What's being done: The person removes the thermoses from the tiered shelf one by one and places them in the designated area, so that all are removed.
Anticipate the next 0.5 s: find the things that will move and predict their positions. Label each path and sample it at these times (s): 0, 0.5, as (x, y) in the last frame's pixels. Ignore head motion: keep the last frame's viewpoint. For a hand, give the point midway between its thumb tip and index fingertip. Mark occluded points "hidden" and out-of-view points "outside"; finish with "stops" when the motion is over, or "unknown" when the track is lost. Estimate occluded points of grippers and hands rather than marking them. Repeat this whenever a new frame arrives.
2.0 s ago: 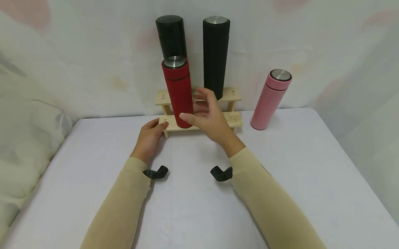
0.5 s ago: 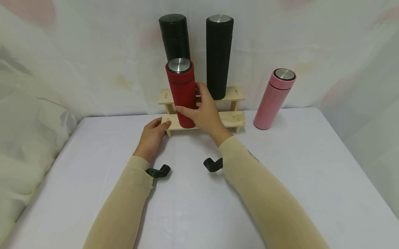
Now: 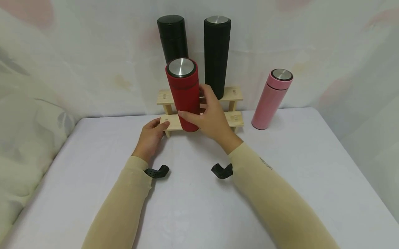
red thermos: (186, 95) (214, 100)
right hand: (181, 98) (208, 105)

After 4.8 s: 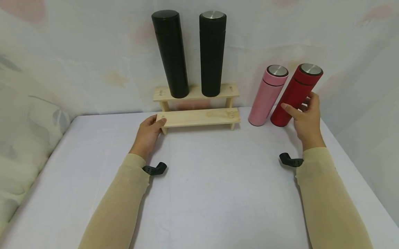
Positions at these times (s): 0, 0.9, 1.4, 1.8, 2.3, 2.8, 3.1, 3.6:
right hand: (290, 94) (294, 92) (318, 81) (332, 74) (343, 67) (333, 64) (325, 65) (307, 68)

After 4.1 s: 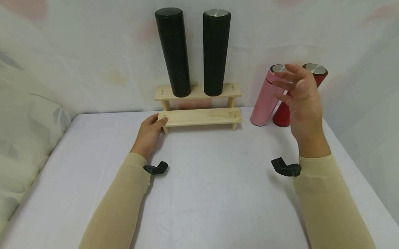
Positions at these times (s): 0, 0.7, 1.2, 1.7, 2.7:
right hand: (286, 72) (241, 62) (223, 59) (213, 55) (212, 54)

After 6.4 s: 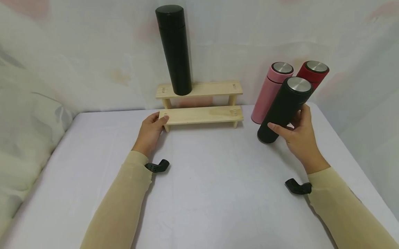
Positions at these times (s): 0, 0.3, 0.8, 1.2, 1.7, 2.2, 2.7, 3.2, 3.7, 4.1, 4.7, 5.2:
right hand: (277, 111) (275, 112) (275, 112) (275, 112) (275, 113) (275, 112) (275, 112) (275, 112) (287, 105) (296, 101) (309, 97) (324, 94)

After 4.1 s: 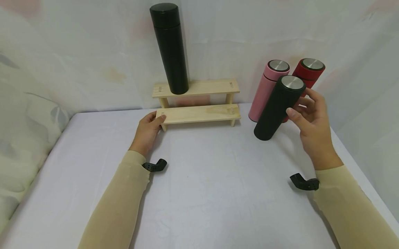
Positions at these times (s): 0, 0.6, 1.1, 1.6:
right hand: (292, 99) (305, 95) (319, 91) (305, 97)

